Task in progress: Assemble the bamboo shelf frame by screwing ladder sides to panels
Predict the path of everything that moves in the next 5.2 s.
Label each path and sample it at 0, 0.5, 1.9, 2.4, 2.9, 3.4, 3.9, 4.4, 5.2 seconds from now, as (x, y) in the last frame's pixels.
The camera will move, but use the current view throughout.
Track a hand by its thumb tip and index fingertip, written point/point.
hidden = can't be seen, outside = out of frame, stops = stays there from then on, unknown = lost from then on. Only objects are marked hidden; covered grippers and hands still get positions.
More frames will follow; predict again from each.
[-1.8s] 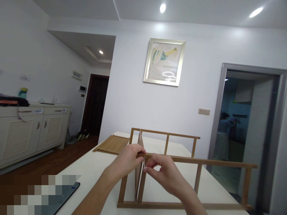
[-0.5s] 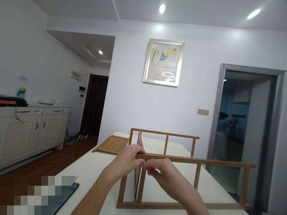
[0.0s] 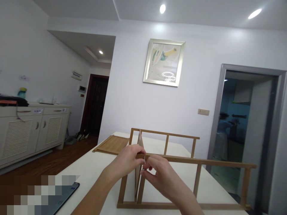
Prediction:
bamboo shelf frame with ladder sides: (173, 170) (172, 170) (188, 169) (188, 169) (189, 168) (189, 169) (186, 172) (185, 172) (184, 172)
small metal hex key: (145, 161) (145, 162) (148, 160) (144, 160) (143, 159) (144, 165) (144, 167) (142, 166) (142, 165)
left hand: (142, 160)/(146, 156) (141, 159)/(147, 157) (147, 166)/(145, 164) (147, 163)/(142, 160) (146, 164)/(141, 161) (149, 170)/(142, 169) (151, 169)/(150, 181) (142, 174)/(143, 180) (137, 171)/(143, 168)
right hand: (145, 171)/(148, 173) (149, 162)/(148, 162) (151, 164)/(150, 166) (163, 156)/(160, 159) (164, 156)/(159, 159) (165, 160)/(162, 164) stops

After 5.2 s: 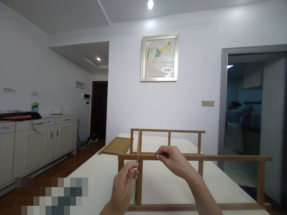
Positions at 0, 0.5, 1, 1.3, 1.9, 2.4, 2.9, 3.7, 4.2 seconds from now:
left hand: (131, 169)/(137, 165) (132, 164)/(139, 165) (133, 165)/(133, 166) (137, 163)/(134, 166) (142, 169)/(136, 167) (139, 173)/(141, 169) (138, 171)/(137, 164) (135, 171)/(137, 168) (134, 170)/(139, 165)

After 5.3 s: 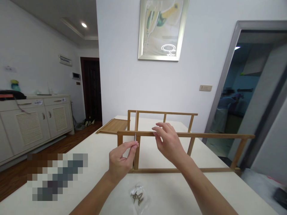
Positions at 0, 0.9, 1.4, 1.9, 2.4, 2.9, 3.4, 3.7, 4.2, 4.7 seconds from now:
small metal hex key: (135, 139) (135, 141) (152, 157) (154, 162) (154, 165) (157, 169) (151, 178) (151, 181) (150, 183) (158, 193)
left hand: (134, 147)/(138, 144) (134, 150)/(138, 148) (146, 166)/(154, 164) (152, 174)/(157, 175) (148, 167)/(153, 169) (138, 163)/(142, 161) (138, 163)/(142, 163) stops
right hand: (157, 133)/(152, 132) (156, 185)/(147, 183) (157, 180)/(150, 178) (158, 173)/(155, 175) (159, 168)/(159, 173) (160, 168)/(160, 172) (155, 177)/(152, 177) (156, 180)/(151, 181) (157, 182)/(153, 184) (165, 199)/(163, 206)

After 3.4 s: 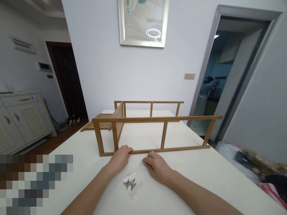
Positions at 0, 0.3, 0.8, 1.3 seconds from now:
small metal hex key: (142, 163) (142, 166) (141, 168) (149, 175)
right hand: (146, 162)/(143, 163) (146, 164)/(142, 166) (148, 166)/(145, 168) (156, 178)/(153, 184)

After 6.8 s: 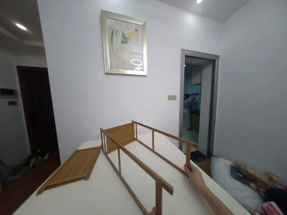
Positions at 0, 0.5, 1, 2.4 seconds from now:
bamboo shelf frame with ladder sides: (137, 154) (143, 152) (135, 156) (139, 163)
right hand: (185, 165)/(185, 167) (188, 171)/(188, 173) (176, 191)/(177, 193) outside

